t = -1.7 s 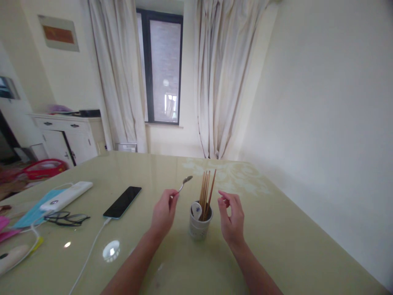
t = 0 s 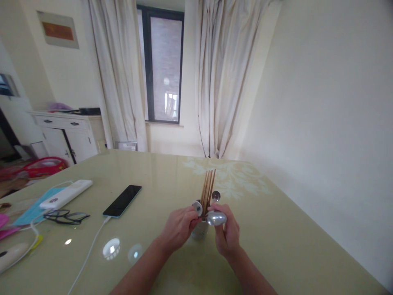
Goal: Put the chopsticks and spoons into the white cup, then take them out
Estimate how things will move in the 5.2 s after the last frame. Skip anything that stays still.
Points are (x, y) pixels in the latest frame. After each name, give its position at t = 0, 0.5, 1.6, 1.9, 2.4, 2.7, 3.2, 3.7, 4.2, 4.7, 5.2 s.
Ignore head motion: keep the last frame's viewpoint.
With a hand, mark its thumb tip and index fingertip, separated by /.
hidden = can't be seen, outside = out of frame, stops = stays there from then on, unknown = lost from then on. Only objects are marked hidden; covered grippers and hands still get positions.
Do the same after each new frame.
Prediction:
white cup: (200, 227) (201, 225) (201, 217) (203, 215) (241, 201) (247, 201) stops
white ceramic spoon: (197, 209) (197, 209) (197, 205) (199, 204) (239, 192) (244, 190) stops
small round metal spoon: (216, 197) (216, 197) (214, 194) (215, 192) (256, 186) (260, 185) stops
large oval metal spoon: (213, 219) (233, 198) (204, 198) (205, 195) (245, 185) (250, 184) stops
bunch of wooden chopsticks: (208, 192) (208, 192) (206, 186) (206, 183) (248, 176) stops
left hand: (199, 216)/(197, 225) (197, 216)/(193, 201) unknown
right hand: (215, 219)/(212, 206) (242, 194)/(241, 195) (205, 217)/(209, 209) (199, 218)/(204, 201) (237, 198)/(244, 190) (243, 196)/(253, 189) (227, 203)/(229, 193) (191, 239)/(190, 221) (189, 246)/(195, 223) (248, 198)/(245, 193) (262, 192)/(256, 192)

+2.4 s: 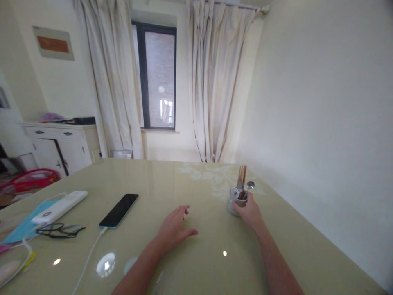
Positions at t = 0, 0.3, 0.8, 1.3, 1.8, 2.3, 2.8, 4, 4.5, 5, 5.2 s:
white cup: (237, 203) (243, 202) (244, 202) (244, 202) (244, 202) (244, 202) (244, 202) (210, 216) (199, 223) stops
white ceramic spoon: (235, 194) (240, 192) (241, 192) (241, 192) (241, 192) (241, 192) (242, 193) (208, 203) (195, 213) stops
small round metal spoon: (250, 188) (254, 186) (253, 184) (253, 184) (253, 184) (253, 184) (253, 184) (224, 193) (211, 198) stops
large oval metal spoon: (240, 188) (245, 186) (245, 186) (245, 186) (245, 186) (245, 186) (246, 186) (214, 196) (201, 203) stops
bunch of wooden chopsticks: (242, 179) (246, 179) (244, 177) (244, 177) (244, 177) (244, 177) (244, 178) (215, 188) (202, 192) stops
left hand: (196, 231)/(191, 208) (195, 227)/(190, 209) (191, 223)/(197, 223) (199, 240)/(206, 237) (204, 245)/(207, 242) (199, 230)/(195, 230) (194, 227)/(188, 238) (197, 223)/(190, 232) (203, 230)/(196, 208) (204, 232)/(198, 210) (205, 232)/(198, 211)
right hand: (234, 201)/(240, 193) (239, 198)/(248, 191) (223, 205)/(225, 196) (189, 244)/(188, 226) (188, 251)/(193, 229) (243, 199)/(240, 195) (257, 194)/(251, 194) (220, 198)/(215, 202) (207, 206)/(201, 209) stops

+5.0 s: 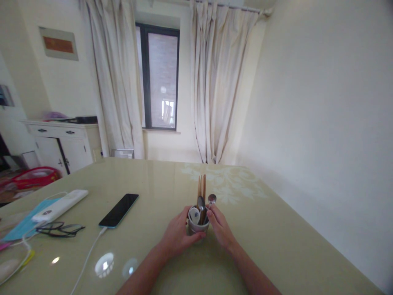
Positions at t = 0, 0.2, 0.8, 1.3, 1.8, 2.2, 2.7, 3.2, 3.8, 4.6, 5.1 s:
white cup: (198, 225) (198, 225) (198, 231) (195, 234) (187, 234) stops
white ceramic spoon: (194, 216) (194, 216) (194, 218) (192, 220) (185, 219) stops
small round metal spoon: (211, 201) (211, 201) (210, 202) (209, 203) (205, 203) (200, 199) stops
wooden chopstick: hidden hidden hidden hidden hidden (186, 194) (183, 195) (185, 196) (187, 194) (167, 192) (158, 204)
bunch of wooden chopsticks: (202, 193) (202, 193) (201, 195) (200, 196) (192, 197) stops
left hand: (204, 234)/(198, 212) (205, 235)/(198, 213) (186, 200)/(193, 201) (197, 195)/(199, 202) (192, 200)/(193, 203) (191, 200)/(191, 202) (189, 201)/(187, 203) (190, 202)/(187, 203) (189, 201)/(188, 203) (169, 192)/(170, 194) (162, 191)/(162, 193)
right hand: (207, 209)/(201, 212) (207, 210)/(202, 213) (205, 211)/(199, 212) (204, 213)/(196, 211) (199, 217)/(195, 217) (201, 214)/(195, 215) (200, 215)/(195, 217) stops

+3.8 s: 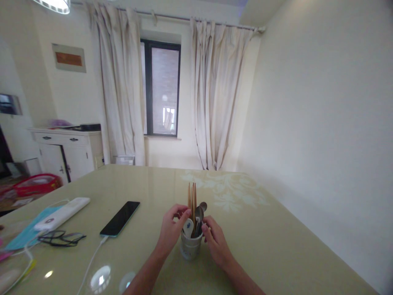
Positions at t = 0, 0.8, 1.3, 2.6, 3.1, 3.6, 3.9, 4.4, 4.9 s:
wooden chopstick: (189, 202) (169, 198) (159, 210) hidden hidden (169, 219) stops
wooden chopstick: hidden hidden hidden (174, 194) (174, 209) (173, 211) (171, 208) (170, 220) (170, 220)
left hand: (190, 209)/(189, 211) (171, 200)/(171, 201) (163, 198)/(164, 200) (173, 200)/(172, 201) (172, 213)/(176, 209) (167, 221)/(172, 218) (165, 220)/(171, 214) (184, 206)/(187, 208) (192, 213)/(191, 211)
right hand: (202, 223)/(197, 226) (202, 224)/(197, 227) (202, 225)/(197, 228) (200, 228)/(197, 233) (200, 227)/(197, 232) (200, 227)/(198, 234) (200, 227)/(198, 234) (199, 228)/(195, 232) (197, 230)/(193, 232)

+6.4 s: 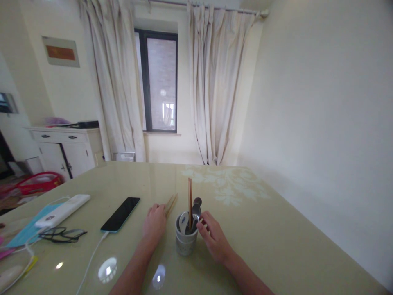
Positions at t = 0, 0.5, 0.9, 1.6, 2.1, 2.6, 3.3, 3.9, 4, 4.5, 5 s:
wooden chopstick: (165, 208) (160, 219) (160, 219) (160, 219) hidden hidden hidden hidden hidden hidden hidden
bunch of wooden chopsticks: (190, 203) (190, 201) (185, 202) (145, 203) (163, 215) (163, 217) (167, 212) (167, 209) (167, 208) (168, 208) (167, 213)
left hand: (161, 212)/(166, 209) (197, 205)/(196, 210) (191, 203)/(191, 204) (147, 185)/(148, 187) (165, 205)/(163, 205) (167, 216)/(169, 205) (176, 214)/(173, 201) (173, 245)/(182, 215) (174, 241)/(181, 214) (173, 231)/(176, 214) (173, 221)/(178, 213)
right hand: (197, 223)/(194, 227) (194, 233)/(191, 209) (190, 234)/(190, 210) (191, 234)/(189, 214) stops

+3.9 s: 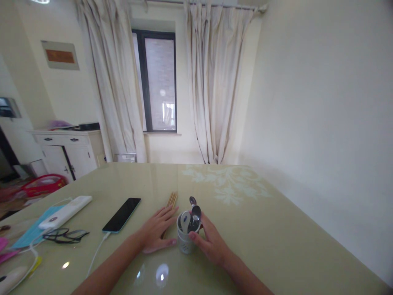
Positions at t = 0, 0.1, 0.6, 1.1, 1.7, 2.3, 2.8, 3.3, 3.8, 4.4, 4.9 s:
small round metal spoon: (193, 202) (193, 202) (193, 202) (193, 202) (198, 205) (193, 204) (149, 199) (153, 205) (161, 201) (158, 208) (158, 208)
large oval metal spoon: (196, 216) (196, 216) (196, 216) (196, 216) (198, 217) (192, 210) (148, 205) (151, 212) (159, 207) (158, 212) (156, 216)
left hand: (175, 244)/(183, 215) (176, 240)/(183, 213) (174, 230)/(178, 213) (174, 221)/(179, 213) (197, 214)/(198, 210) (190, 200)/(191, 203) (152, 192)/(152, 191) (159, 198)/(155, 199) (161, 202)/(159, 203) (171, 198)/(172, 199) (187, 208)/(189, 209)

